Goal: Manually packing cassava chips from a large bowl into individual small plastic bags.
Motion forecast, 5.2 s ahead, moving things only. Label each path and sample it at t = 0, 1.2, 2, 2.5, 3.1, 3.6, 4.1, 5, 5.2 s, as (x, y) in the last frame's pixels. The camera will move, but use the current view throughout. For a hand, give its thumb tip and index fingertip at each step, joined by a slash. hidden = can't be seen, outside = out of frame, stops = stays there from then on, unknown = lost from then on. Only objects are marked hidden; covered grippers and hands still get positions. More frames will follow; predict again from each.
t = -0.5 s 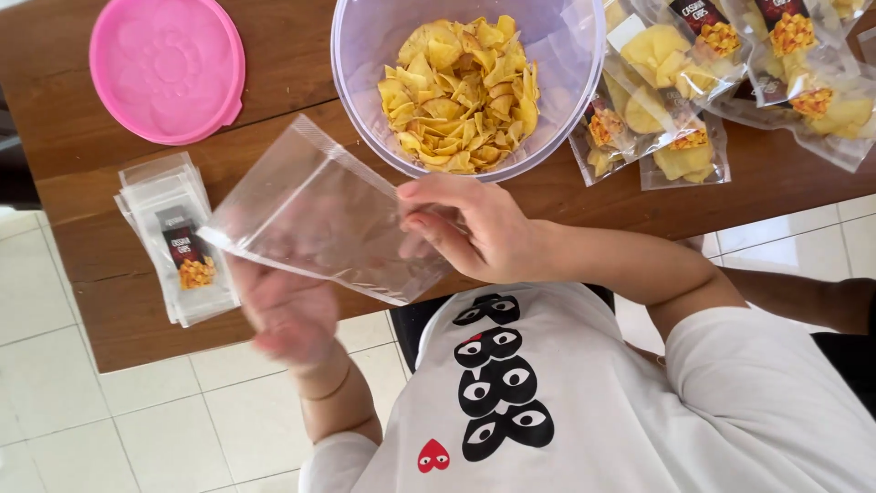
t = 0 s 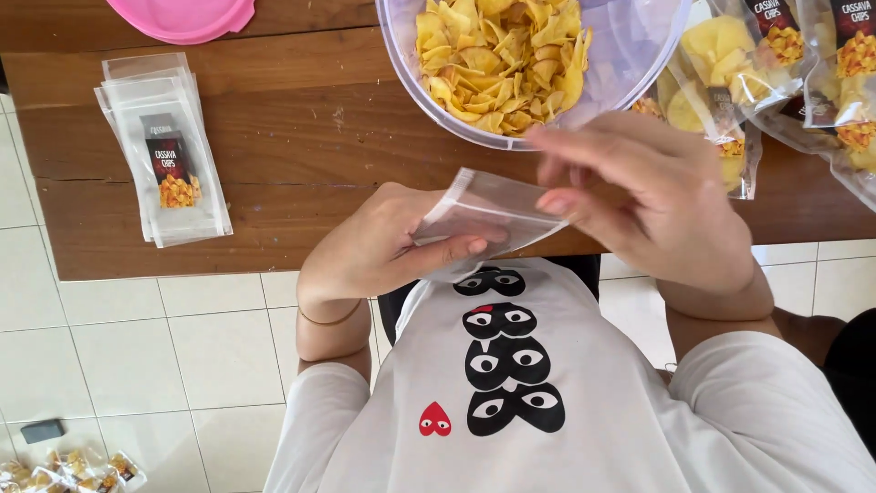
clear plastic zip bag: (482, 223) (462, 227) (418, 237) (327, 104) outside outside outside (377, 17) (349, 12)
large yellow cassava chip: hidden hidden hidden hidden hidden outside outside (464, 21) (427, 10)
left hand: (482, 246)/(504, 224) (483, 264)/(460, 275) (509, 267)/(481, 243) (359, 108)/(244, 3) (427, 55)/outside (434, 35)/outside (484, 40)/outside (475, 54)/outside (448, 66)/outside
right hand: (543, 195)/(534, 154) (467, 275)/(486, 275) (488, 262)/(505, 263) unknown

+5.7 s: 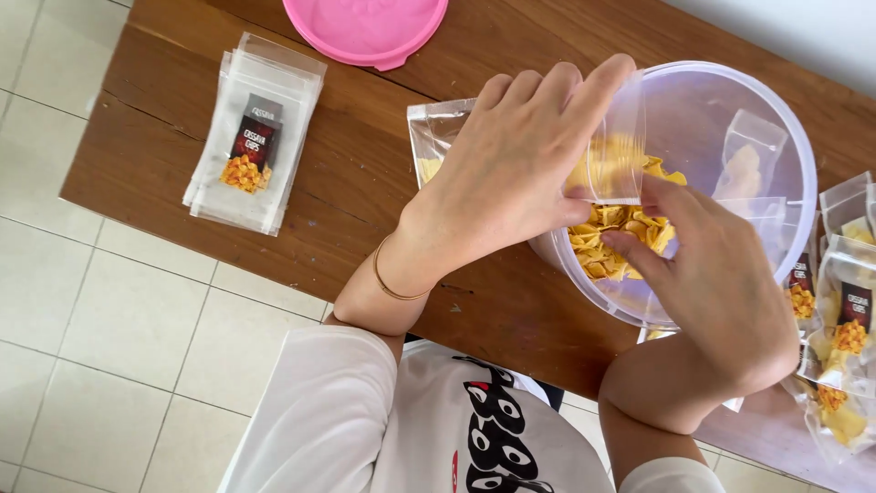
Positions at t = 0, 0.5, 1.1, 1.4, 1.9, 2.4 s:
clear plastic zip bag: (527, 148) (506, 165) (523, 175) (508, 175) (518, 163) (513, 169)
left hand: (562, 179)/(620, 77) (542, 214)/(623, 105) (546, 220)/(615, 142) (549, 230)/(610, 138) (544, 208)/(648, 118) (543, 223)/(635, 115)
right hand: (607, 234)/(639, 202) (569, 287)/(599, 261) (588, 280)/(588, 241) (592, 271)/(611, 274) (613, 256)/(595, 239) (630, 254)/(612, 264)

